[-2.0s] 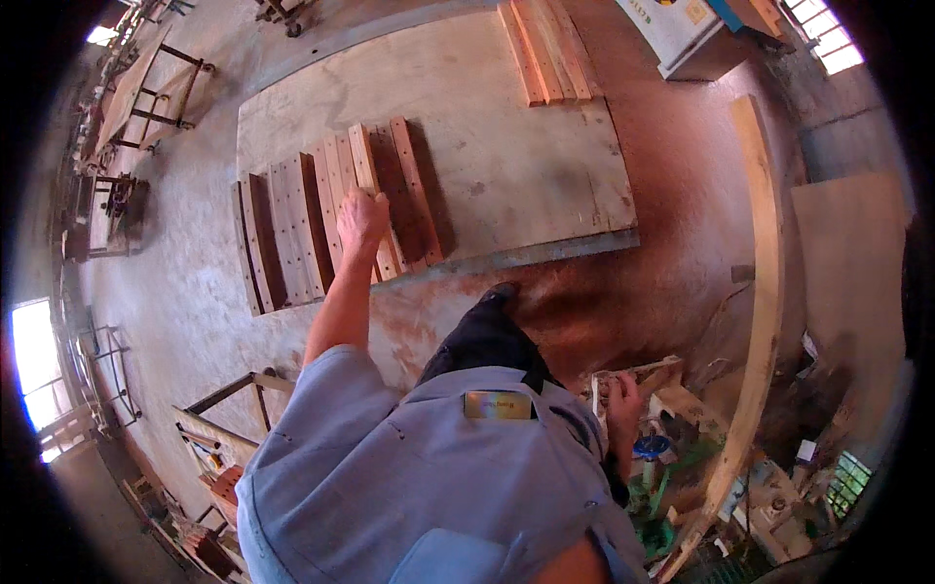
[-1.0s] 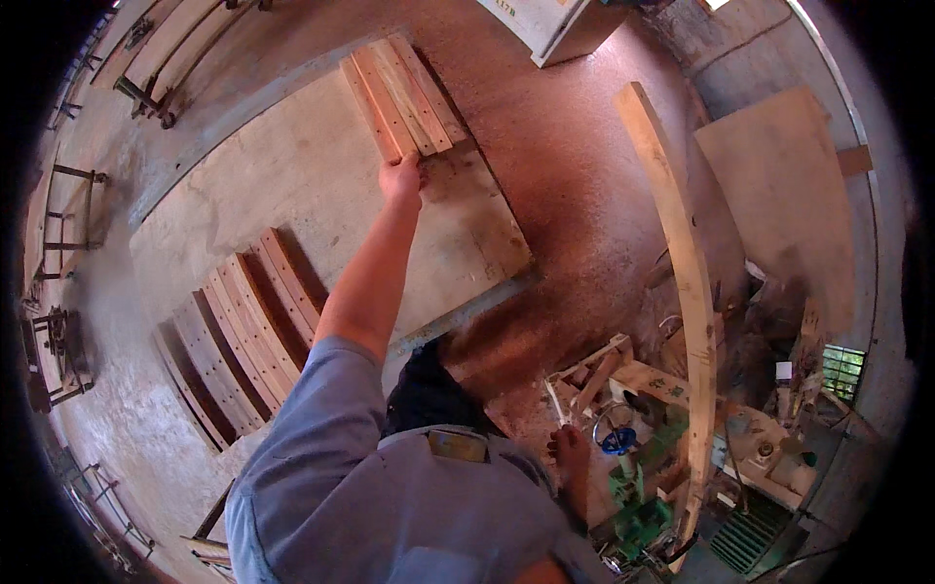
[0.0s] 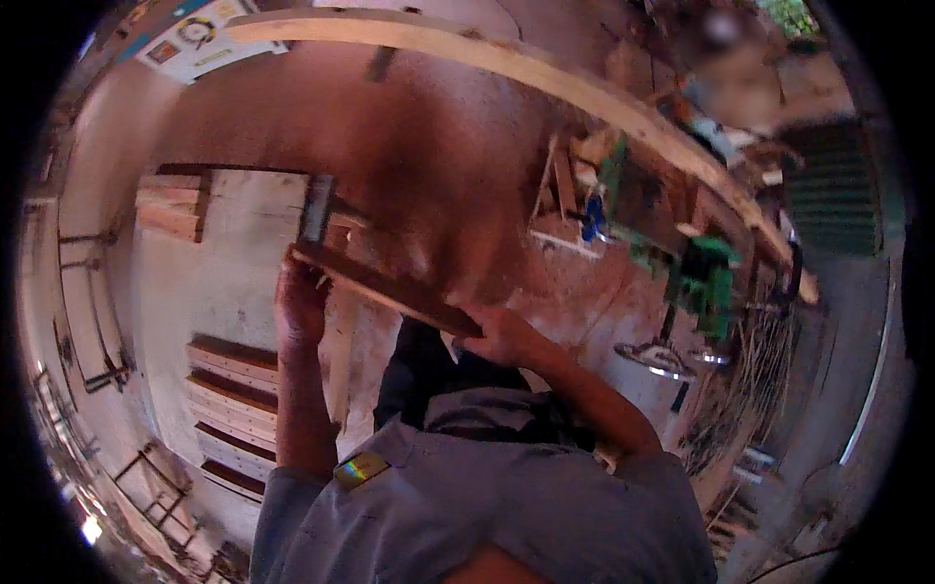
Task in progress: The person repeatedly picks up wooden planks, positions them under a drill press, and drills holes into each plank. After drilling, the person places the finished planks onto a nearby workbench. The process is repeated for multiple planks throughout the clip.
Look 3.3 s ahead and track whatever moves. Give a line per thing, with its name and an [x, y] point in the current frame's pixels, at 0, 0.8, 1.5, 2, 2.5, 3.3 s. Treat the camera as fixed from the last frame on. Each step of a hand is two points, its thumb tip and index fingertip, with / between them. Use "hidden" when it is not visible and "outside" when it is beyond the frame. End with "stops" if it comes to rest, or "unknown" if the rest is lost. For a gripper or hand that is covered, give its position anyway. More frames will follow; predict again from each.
reddish drilled wooden plank: [387, 289] [494, 323] [641, 149] [626, 141] [681, 175] [711, 195]
left hand: [293, 258]/[315, 243] [426, 307]/[432, 299] [559, 120]/[556, 114] [567, 93]/[567, 99] [626, 139]/[618, 138] [657, 164]/[648, 157]
right hand: [459, 341]/[454, 306] [556, 378]/[554, 366] [710, 390]/[714, 373] [722, 394]/[727, 381] [715, 386]/[719, 374] [749, 325]/[737, 312]

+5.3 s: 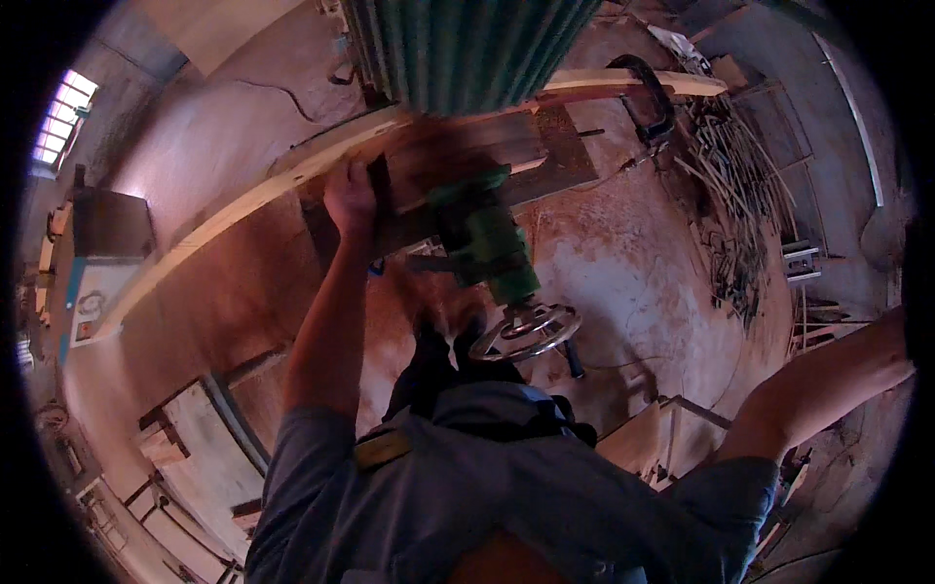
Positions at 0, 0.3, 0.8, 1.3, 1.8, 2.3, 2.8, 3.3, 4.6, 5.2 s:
reddish drilled wooden plank: [431, 124] [426, 124] [433, 127] [431, 130] [430, 128] [425, 130] [435, 118] [431, 131] [298, 367] [274, 495]
dark metal clamp lever: [438, 264] [438, 264] [438, 264] [438, 264] [438, 264] [438, 264] [438, 264] [552, 244] hidden hidden
green feed lever with white handle: hidden hidden [850, 238] [809, 265] [754, 279] [738, 276] hidden hidden hidden hidden
green ribbed drill press head: [460, 53] [465, 52] [478, 51] [454, 53] [429, 46] [434, 47] [455, 30] stops
left hand: [358, 164]/[352, 158] [357, 164]/[351, 161] [351, 165]/[350, 164] [347, 165]/[348, 168] [352, 164]/[354, 155] [349, 165]/[347, 163] [356, 156]/[354, 161] [352, 161]/[356, 171] [222, 415]/[219, 393] [260, 500]/[267, 502]

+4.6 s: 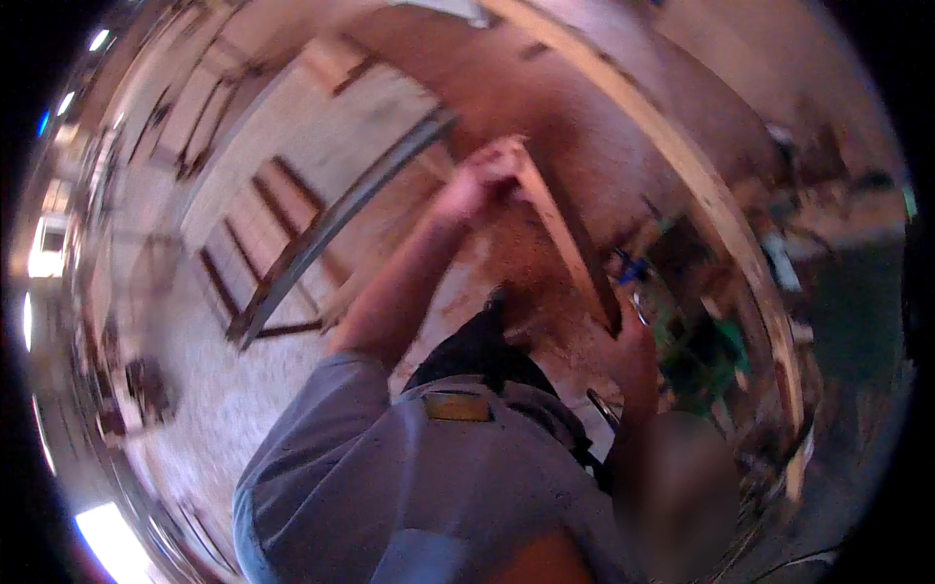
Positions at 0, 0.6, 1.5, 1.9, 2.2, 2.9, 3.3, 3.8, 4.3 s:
reddish drilled wooden plank: [567, 234] [324, 207] [290, 198] [290, 198] [290, 198] [290, 198] hidden hidden hidden
light wooden plank: hidden [326, 63] [326, 63] [328, 61] [328, 64] [446, 138] [583, 243] [697, 203] [723, 248]
left hand: [511, 152]/[523, 145] [320, 192]/[315, 200] [322, 125]/[312, 125] [356, 77]/[359, 82] [352, 85]/[357, 84] [393, 118]/[406, 111] [514, 123]/[527, 127] [640, 131]/[645, 133] [677, 180]/[678, 180]
right hand: [592, 321]/[614, 296] [522, 261]/[533, 241] [488, 220]/[496, 219] [510, 267]/[523, 275] [506, 264]/[516, 263] [485, 219]/[499, 204] [618, 358]/[628, 339] [656, 449]/[658, 442] [671, 453]/[673, 443]

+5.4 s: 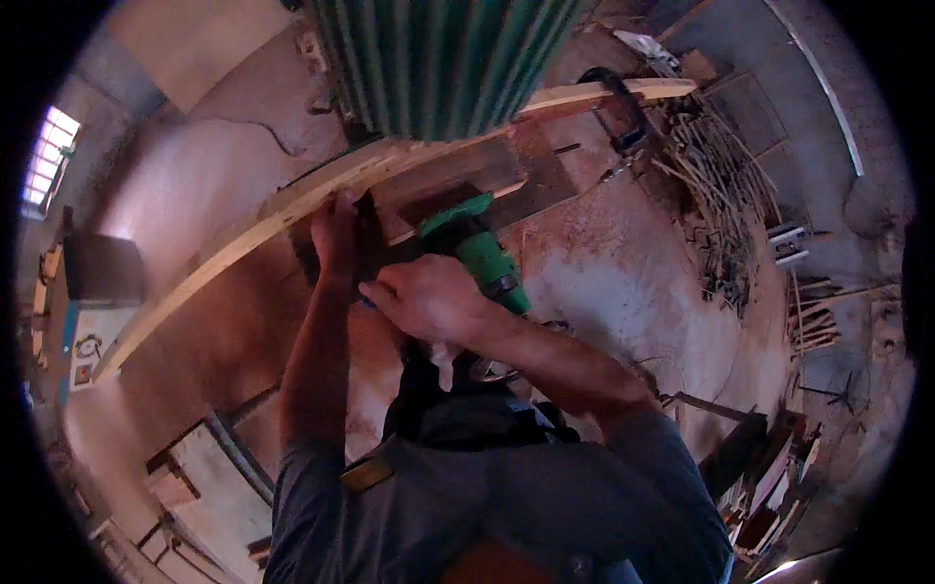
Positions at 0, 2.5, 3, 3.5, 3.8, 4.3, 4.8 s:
green feed lever with white handle: hidden hidden [811, 230] [771, 254] [745, 265] [724, 267] hidden
green ribbed drill press head: [438, 66] hidden [425, 84] [414, 84] [417, 87] [427, 84] [443, 43]

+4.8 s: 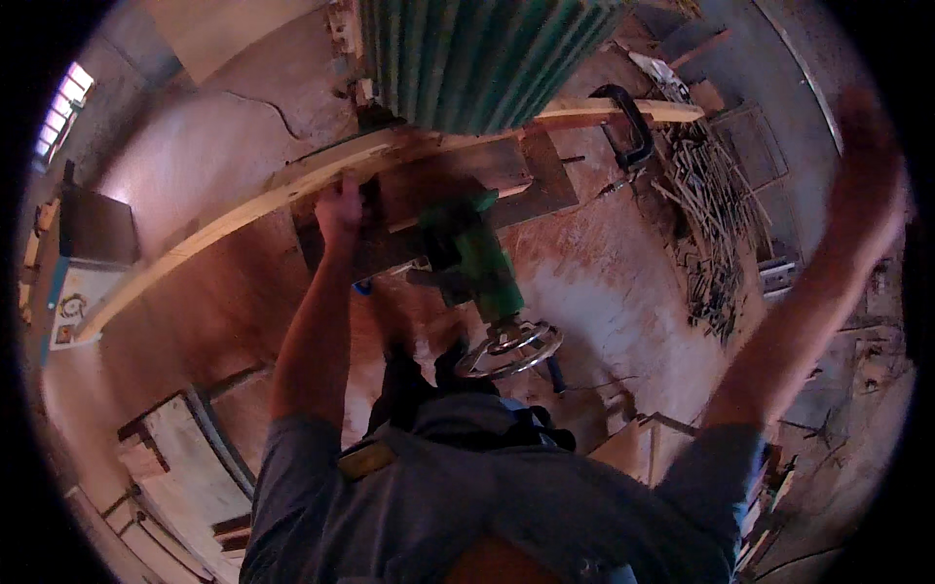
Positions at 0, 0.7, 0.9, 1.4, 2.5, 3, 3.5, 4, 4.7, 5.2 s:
light wooden plank: [424, 147] [418, 153] [376, 170] [239, 297] [254, 536] [246, 541] [246, 541] [246, 541] [246, 541] hidden
pinkish drilled wooden plank: hidden hidden hidden hidden [133, 454] [133, 454] [132, 453] [153, 466] [220, 436] [280, 356]
dark metal clamp lever: [435, 277] [538, 261] stops
left hand: [351, 174]/[352, 183] [348, 177]/[355, 181] [292, 191]/[305, 189] [165, 335]/[160, 314] [247, 536]/[250, 539] [212, 503]/[205, 512] [150, 436]/[154, 432] [197, 453]/[195, 442] [157, 427]/[154, 396] [194, 316]/[201, 307]

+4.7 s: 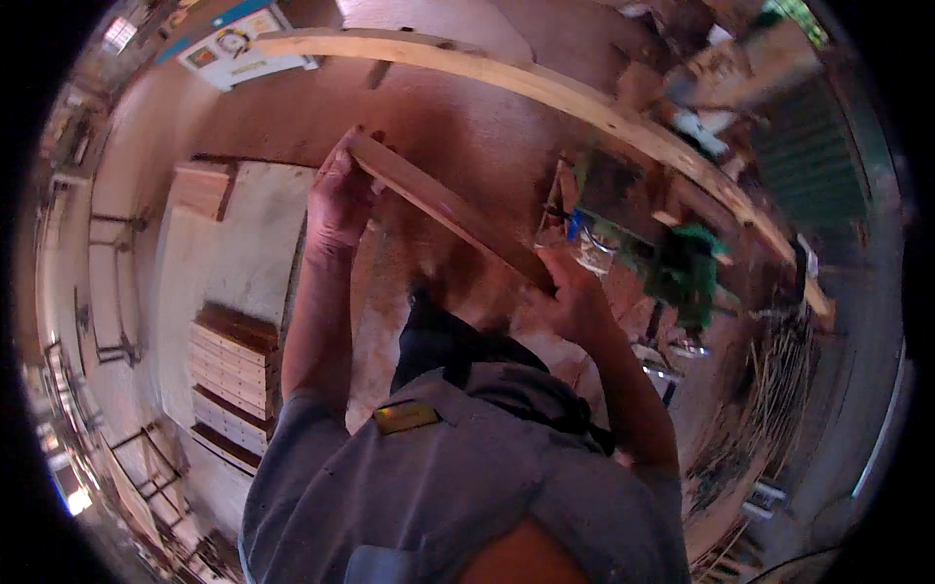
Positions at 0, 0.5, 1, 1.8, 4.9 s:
pinkish drilled wooden plank: [453, 212] [621, 208] [626, 158] [631, 148] [690, 180]
left hand: [342, 149]/[363, 127] [507, 114]/[514, 116] [525, 94]/[531, 98] [561, 116]/[561, 114] [621, 163]/[628, 153]
right hand: [532, 289]/[537, 251] [676, 282]/[668, 271] [734, 280]/[729, 265] [733, 367]/[727, 356] unknown

